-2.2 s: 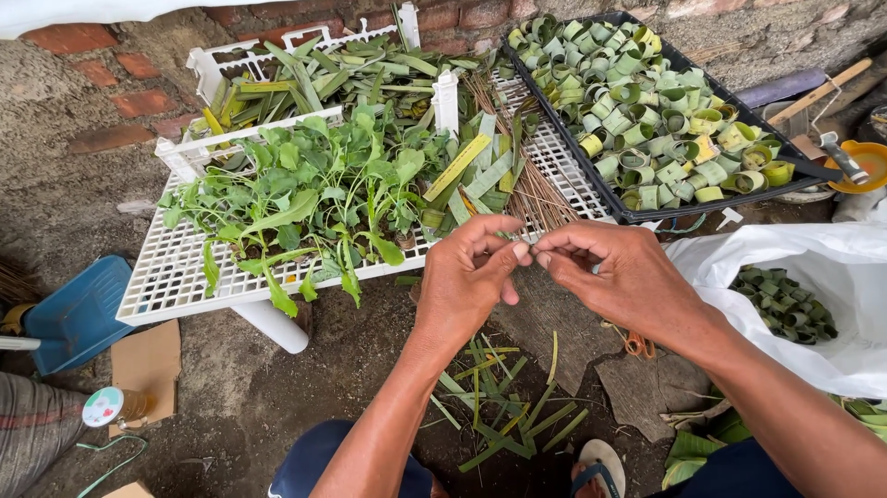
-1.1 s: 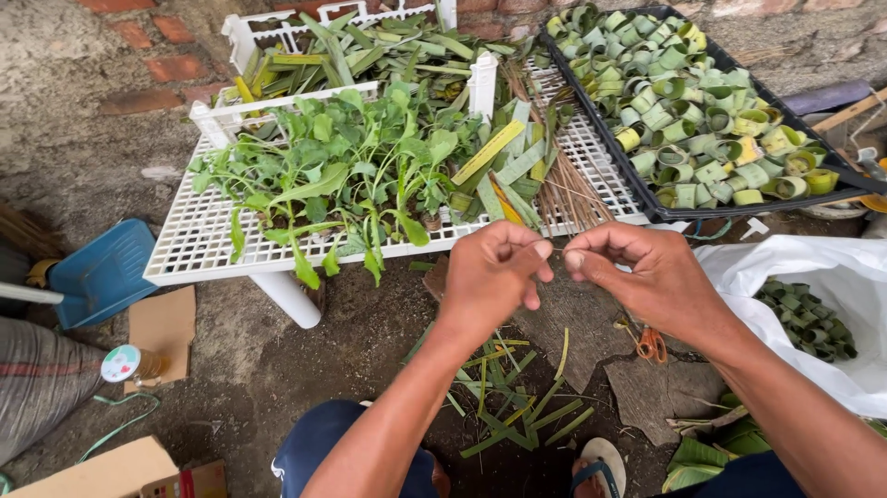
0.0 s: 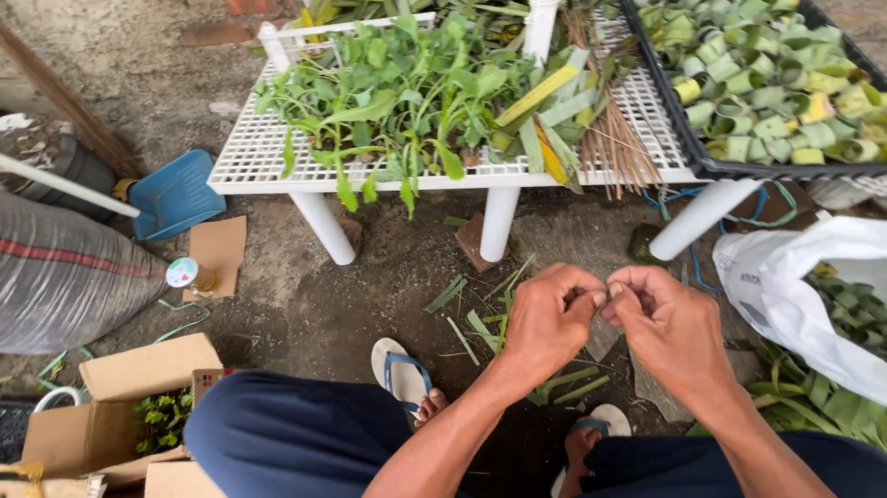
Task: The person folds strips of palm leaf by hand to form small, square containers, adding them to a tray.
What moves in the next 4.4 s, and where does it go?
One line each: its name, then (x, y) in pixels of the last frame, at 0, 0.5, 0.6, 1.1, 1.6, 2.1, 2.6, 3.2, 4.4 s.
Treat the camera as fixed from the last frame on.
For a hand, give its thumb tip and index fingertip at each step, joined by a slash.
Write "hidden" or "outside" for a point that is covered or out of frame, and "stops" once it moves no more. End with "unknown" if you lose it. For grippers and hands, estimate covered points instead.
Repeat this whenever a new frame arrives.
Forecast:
short pale green leaf strip: hidden hidden hidden hidden (565, 97) (615, 133) (612, 270) (546, 289) (575, 315)
short green leaf strip: hidden hidden hidden hidden hidden (602, 76) (608, 244) (549, 263) (535, 325)
left hand: (594, 294)/(603, 295) (527, 278)/(510, 294) (541, 213)/(522, 244) (555, 138)/(548, 128) (544, 99)/(552, 115) (578, 136)/(575, 144) (586, 310)/(593, 326) (547, 337)/(537, 270) (568, 332)/(570, 347)
right hand: (616, 292)/(607, 289) (751, 264)/(751, 249) (743, 258)/(745, 249) (748, 302)/(745, 285) (794, 347)/(791, 329) (693, 314)/(698, 308) (601, 282)/(594, 273) (544, 316)/(541, 322) (591, 296)/(608, 242)

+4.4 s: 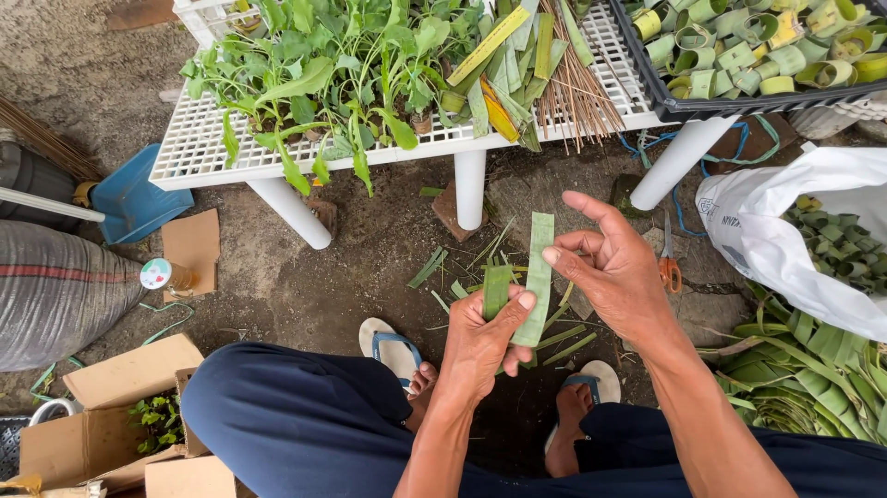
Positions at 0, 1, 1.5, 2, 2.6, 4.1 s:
short pale green leaf strip: (536, 278) (499, 274) (562, 283) (517, 305) (515, 297) (499, 284)
short green leaf strip: (496, 292) (431, 278) (523, 316) (460, 284) (473, 283) (470, 295)
left hand: (529, 296)/(534, 311) (466, 275)/(464, 273) (561, 328)/(551, 344) (485, 289)/(461, 258) (500, 290)/(509, 287) (504, 290)/(496, 275)
right hand: (551, 256)/(566, 197) (559, 283)/(548, 269) (580, 245)/(570, 233) (531, 303)/(525, 285) (526, 291)/(514, 279) (529, 308)/(511, 290)

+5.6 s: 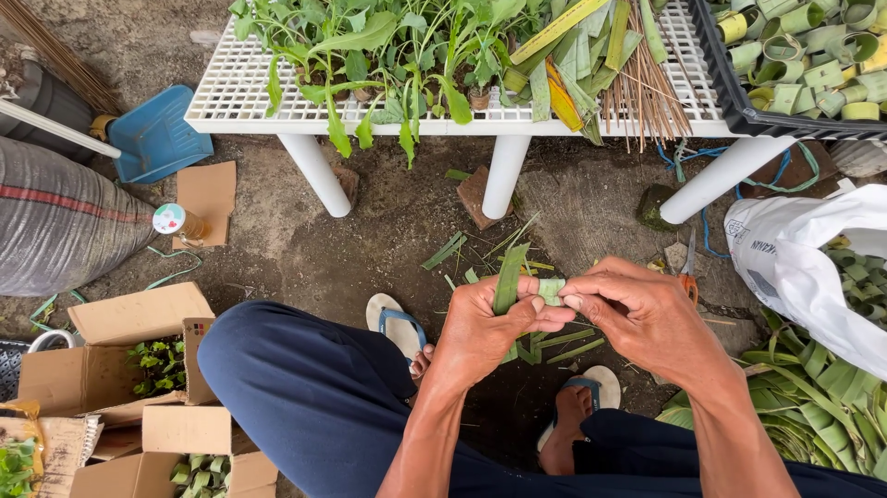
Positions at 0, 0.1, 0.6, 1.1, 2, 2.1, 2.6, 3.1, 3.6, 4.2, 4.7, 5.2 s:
short pale green leaf strip: (550, 290) (552, 290) (556, 292) (559, 285) (537, 265) (533, 263) hidden hidden hidden hidden hidden hidden
short green leaf strip: (509, 279) (510, 279) (519, 282) (513, 286) (503, 292) (500, 285) (512, 298) (539, 300) (565, 311) (541, 312) (493, 288) (533, 301)
left hand: (543, 303)/(553, 293) (543, 303)/(555, 294) (547, 300)/(556, 302) (546, 293)/(558, 281) (535, 279)/(538, 273) (536, 275)/(533, 272) (507, 269)/(527, 272) (548, 270)/(547, 279) (572, 284)/(577, 300) (551, 280)/(536, 308) (497, 289)/(502, 282) (521, 292)/(535, 293)
right hand: (577, 296)/(555, 288) (579, 297)/(556, 291) (580, 300)/(567, 298) (576, 288)/(567, 283) (605, 267)/(591, 262) (583, 270)/(576, 254) (837, 116)/(829, 135) (822, 81)/(870, 42) (828, 108)/(851, 91) (574, 266)/(561, 236) (519, 326)/(516, 294) (572, 259)/(551, 252)

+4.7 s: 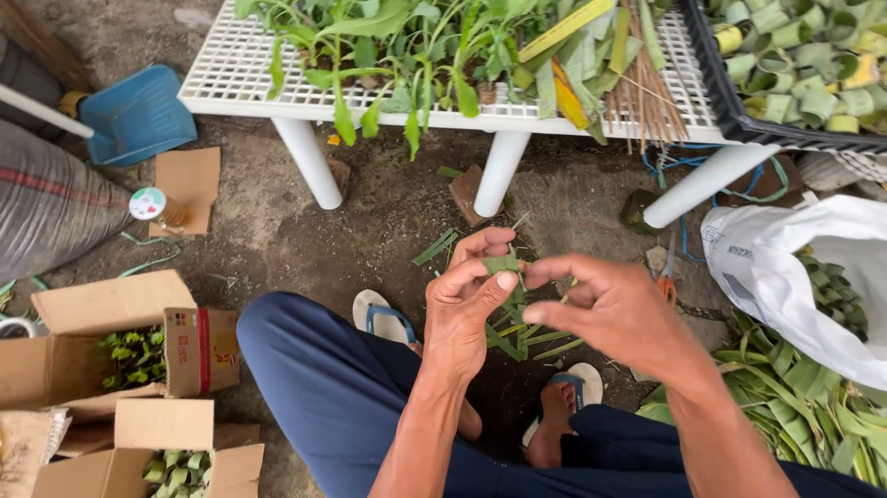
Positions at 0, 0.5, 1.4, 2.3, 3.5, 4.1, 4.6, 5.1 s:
short green leaf strip: (504, 279) (543, 293) (557, 270) (539, 285) (513, 272) (519, 267) (528, 267) (537, 271)
left hand: (512, 279)/(516, 272) (531, 284)/(542, 286) (542, 296)/(552, 289) (516, 304)/(544, 265) (507, 269)/(512, 268) (513, 282)/(516, 269) (518, 290)/(527, 278) (532, 293)/(540, 281)
right hand: (528, 317)/(524, 286) (582, 252)/(565, 244) (576, 270)/(574, 257) (550, 283)/(543, 273) (558, 292)/(531, 255) (545, 289)/(533, 266) (555, 297)/(539, 276) (551, 299)/(546, 275)

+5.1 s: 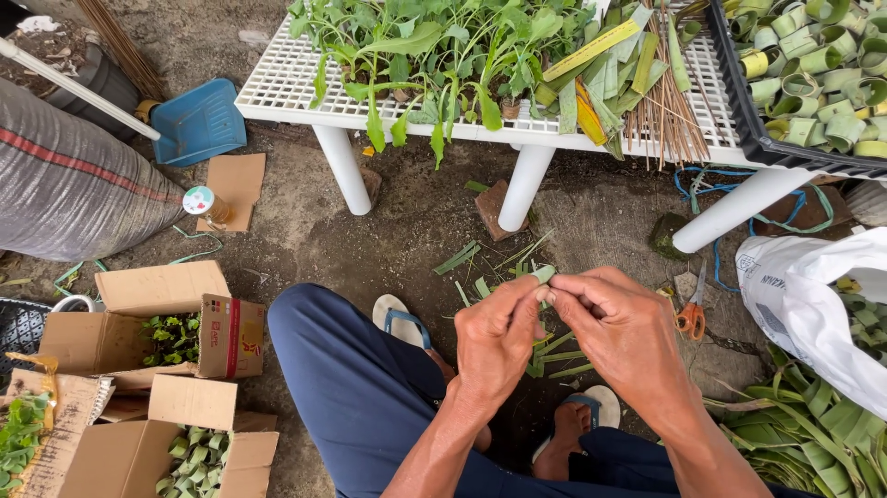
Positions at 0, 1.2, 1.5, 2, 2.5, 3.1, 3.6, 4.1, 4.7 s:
short green leaf strip: (543, 275) (538, 287) (537, 283) (537, 272) (550, 275) (617, 223) outside hidden hidden
left hand: (537, 296)/(545, 285) (528, 301)/(543, 290) (527, 301)/(541, 291) (529, 292)/(547, 277) (542, 292)/(557, 289) (613, 244)/(617, 235) (637, 130)/(659, 119) (581, 116)/(598, 97) (529, 77)/(546, 65)
right hand: (555, 302)/(552, 280) (562, 291)/(547, 293) (558, 289)/(545, 285) (562, 284)/(550, 276) (561, 290)/(553, 295) (623, 245)/(614, 226) outside outside (602, 85)/(632, 108)

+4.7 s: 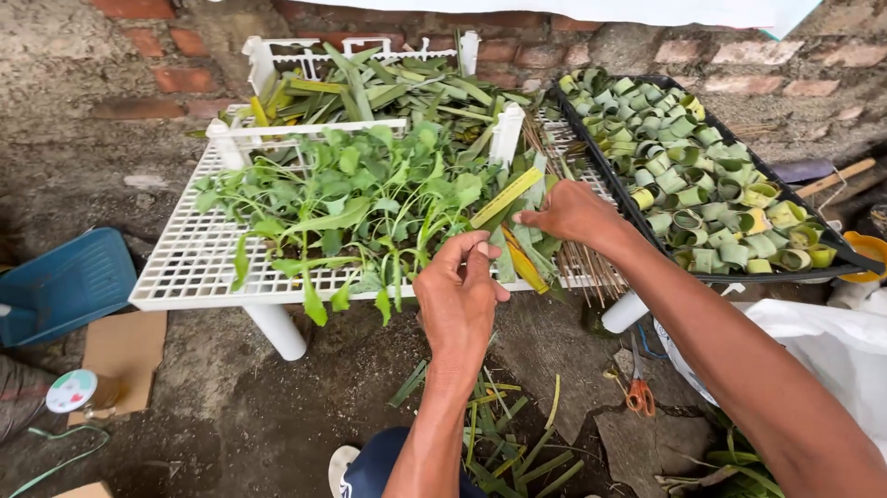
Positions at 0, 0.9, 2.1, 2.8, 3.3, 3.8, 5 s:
long pale green leaf strip: hidden (595, 140) (514, 310) (550, 366) (542, 354) (585, 267) (508, 238)
long dark green leaf strip: hidden (559, 169) (594, 362) (548, 290) (503, 264) (487, 264) (529, 274)
left hand: (474, 252)/(488, 238) (449, 265)/(459, 246) (480, 229)/(520, 242) (563, 280)/(576, 274) (507, 244)/(525, 242) (483, 251)/(511, 248) (515, 262)/(546, 254)
right hand: (525, 220)/(556, 238) (580, 141)/(595, 155) (606, 337)/(597, 333) (613, 275)/(601, 253) (556, 376)/(547, 374) (612, 312)/(600, 295) (576, 364)/(564, 347)

